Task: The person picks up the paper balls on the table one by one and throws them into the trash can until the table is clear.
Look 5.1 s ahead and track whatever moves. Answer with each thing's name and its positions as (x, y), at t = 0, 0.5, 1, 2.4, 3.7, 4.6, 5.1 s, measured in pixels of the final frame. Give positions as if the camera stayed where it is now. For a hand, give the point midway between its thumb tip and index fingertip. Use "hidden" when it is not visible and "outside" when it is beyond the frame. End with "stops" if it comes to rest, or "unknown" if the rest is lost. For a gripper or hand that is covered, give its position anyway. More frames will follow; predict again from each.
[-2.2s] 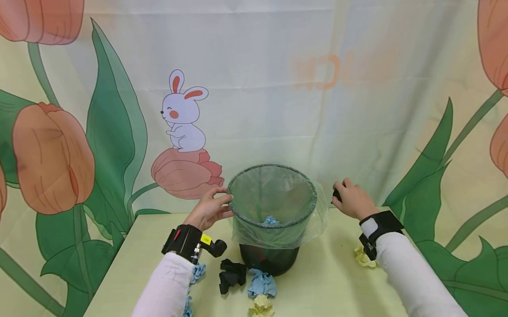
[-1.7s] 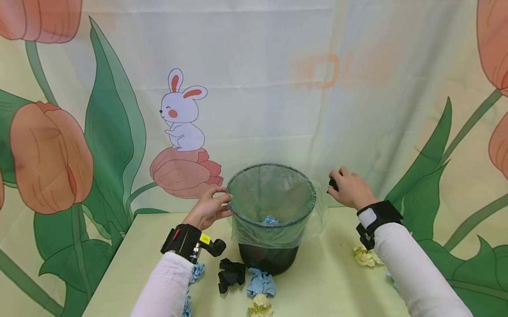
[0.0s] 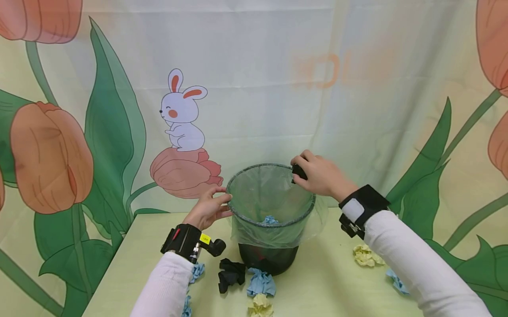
black crumpled paper ball: (299, 173) (286, 180) (284, 183) hidden hidden hidden hidden
right hand: (283, 170) (270, 178) (267, 179) (312, 174) (352, 210) (363, 248) (369, 265)

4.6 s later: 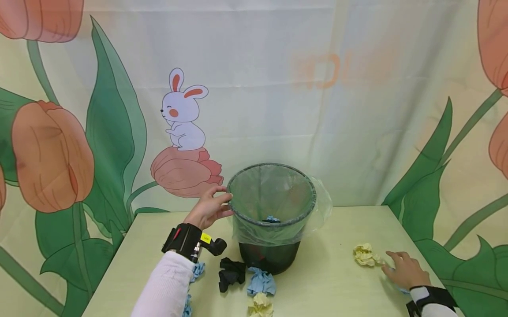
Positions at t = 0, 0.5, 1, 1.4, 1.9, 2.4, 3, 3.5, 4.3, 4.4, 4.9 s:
blue crumpled paper ball: (402, 287) (396, 280) (394, 282) (390, 273) (387, 255) (382, 238) (366, 213) (347, 191) (323, 174) (320, 173) (306, 174)
right hand: (364, 248) (369, 265) (371, 270) (368, 262) (366, 245) (361, 229) (347, 207) (330, 188) (309, 173) (306, 172) (292, 173)

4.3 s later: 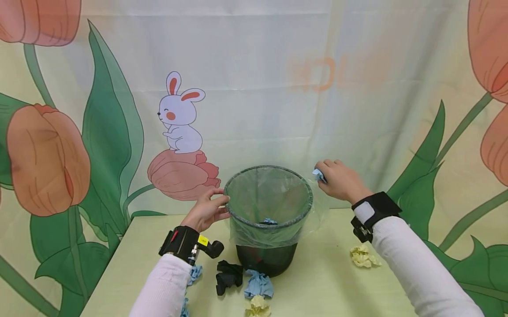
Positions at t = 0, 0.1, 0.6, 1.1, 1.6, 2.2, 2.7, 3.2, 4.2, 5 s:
blue crumpled paper ball: (319, 175) (316, 174) (302, 176) (286, 183) (284, 189) (287, 218) stops
right hand: (306, 175) (303, 174) (288, 175) (274, 181) (271, 186) (273, 184) (291, 175) (310, 178) (327, 212) (335, 239)

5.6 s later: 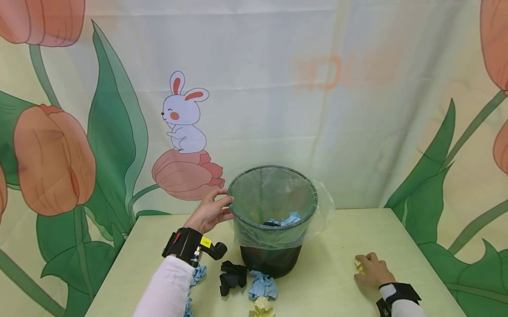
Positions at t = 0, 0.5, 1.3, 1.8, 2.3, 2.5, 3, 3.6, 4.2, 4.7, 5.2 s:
yellow crumpled paper ball: (360, 266) (358, 270) (358, 266) (359, 252) (359, 234) (359, 226) (357, 209) (347, 190) (338, 180) (327, 176) (306, 180)
right hand: (339, 254) (339, 259) (339, 255) (341, 242) (341, 226) (341, 219) (339, 203) (330, 187) (320, 178) (309, 174) (289, 179)

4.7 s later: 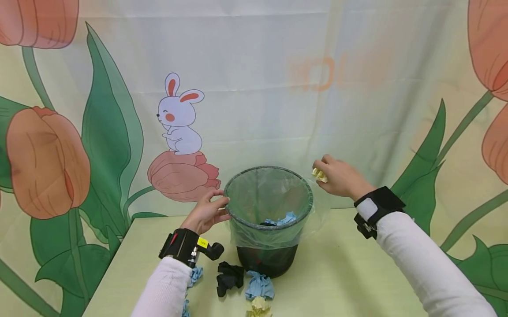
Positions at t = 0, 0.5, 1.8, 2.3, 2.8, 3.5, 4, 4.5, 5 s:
yellow crumpled paper ball: (320, 175) (299, 179) hidden hidden hidden hidden hidden hidden hidden
right hand: (304, 174) (285, 179) (269, 189) (282, 182) (298, 182) (296, 185) (299, 189) stops

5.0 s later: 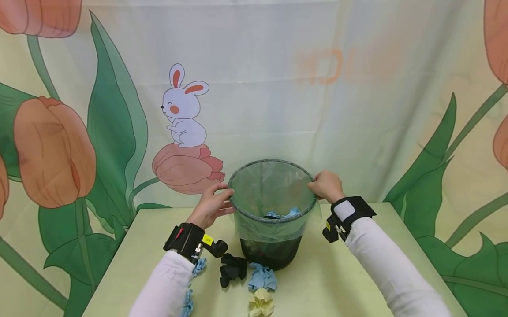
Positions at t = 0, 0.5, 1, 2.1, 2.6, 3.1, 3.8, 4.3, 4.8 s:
yellow crumpled paper ball: (261, 303) (261, 303) (261, 303) (261, 303) (269, 306) (269, 307) (270, 311) (268, 309) (266, 298)
left hand: (228, 185) (224, 192) (226, 217) (266, 282) (269, 292) (270, 294) (271, 299) (267, 297) (262, 283)

